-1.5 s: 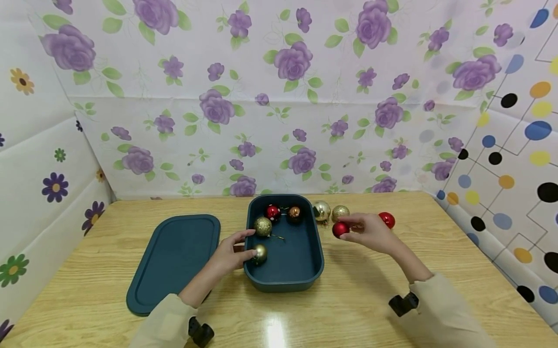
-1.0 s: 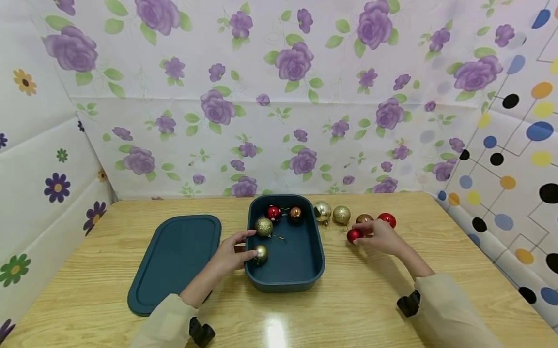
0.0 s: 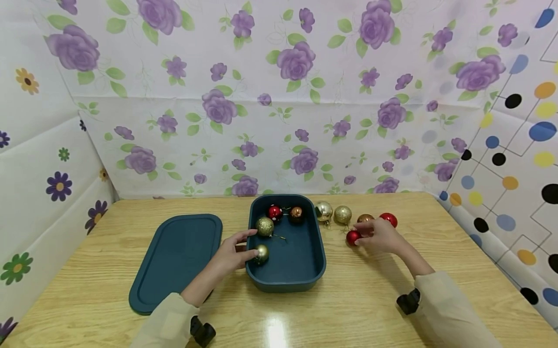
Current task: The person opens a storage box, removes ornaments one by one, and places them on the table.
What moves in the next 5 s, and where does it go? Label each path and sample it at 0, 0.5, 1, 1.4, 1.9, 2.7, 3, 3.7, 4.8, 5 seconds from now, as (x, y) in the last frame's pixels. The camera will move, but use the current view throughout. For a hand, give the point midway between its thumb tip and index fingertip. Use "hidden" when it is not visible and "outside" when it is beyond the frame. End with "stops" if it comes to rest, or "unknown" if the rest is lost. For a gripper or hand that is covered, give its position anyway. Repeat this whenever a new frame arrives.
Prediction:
small satin gold ball ornament: (262, 253) (262, 253) (262, 253) (262, 253) (261, 254) (261, 254) (272, 247) (339, 225) (375, 240) (375, 240)
right hand: (349, 232) (336, 224) (292, 230) (265, 243) (255, 249) (255, 251) (268, 243) (334, 222) (369, 234) (370, 234)

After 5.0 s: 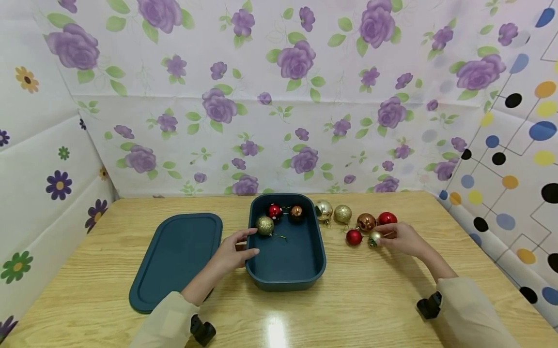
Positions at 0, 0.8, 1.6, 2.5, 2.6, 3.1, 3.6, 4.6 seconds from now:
glittery gold ball ornament: (265, 226) (265, 226) (265, 226) (265, 226) (264, 225) (262, 234) (269, 233) (360, 216)
right hand: (369, 234) (371, 229) (317, 213) (265, 223) (263, 224) (259, 231) (267, 229) (357, 212)

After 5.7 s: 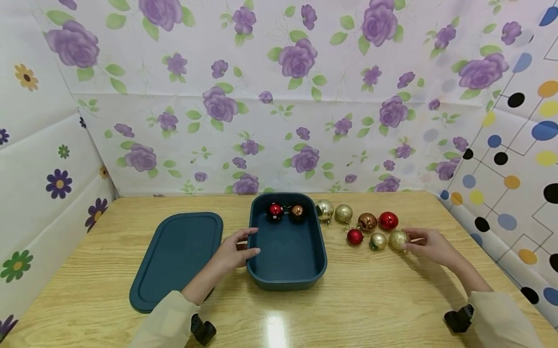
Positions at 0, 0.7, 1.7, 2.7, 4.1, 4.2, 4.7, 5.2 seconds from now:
shiny copper ball ornament: (297, 212) (297, 212) (297, 212) (296, 210) (305, 214) (313, 214) (350, 234) (361, 251)
right hand: (395, 235) (395, 235) (331, 207) (289, 210) (304, 213) (311, 214) (348, 231) (359, 247)

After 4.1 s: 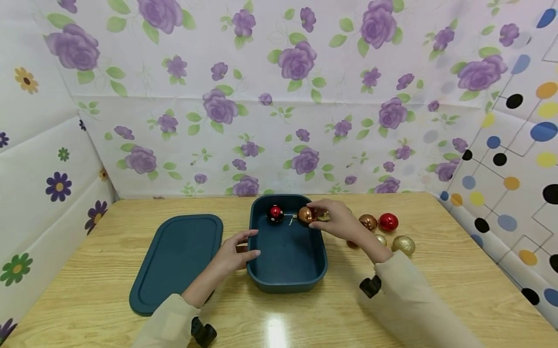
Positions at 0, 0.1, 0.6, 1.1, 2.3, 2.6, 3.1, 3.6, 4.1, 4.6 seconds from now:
shiny copper ball ornament: (305, 216) (313, 215) (351, 235) (362, 253) (355, 261) stops
shiny red ball ornament: (276, 214) (276, 214) (276, 214) (276, 214) (276, 214) (276, 214) (276, 214) (276, 214) (276, 214) (265, 225)
right hand: (304, 215) (311, 216) (348, 232) (360, 249) (361, 243) (349, 234) (307, 218) (279, 212) (273, 212) (265, 223)

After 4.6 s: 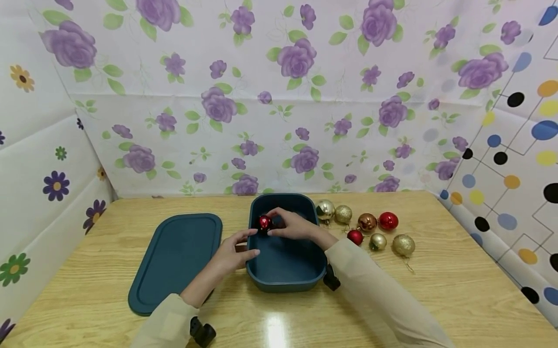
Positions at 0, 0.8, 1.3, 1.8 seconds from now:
shiny red ball ornament: (264, 224) (275, 242) (320, 228) (375, 238)
right hand: (264, 222) (271, 239) (317, 226) (369, 235)

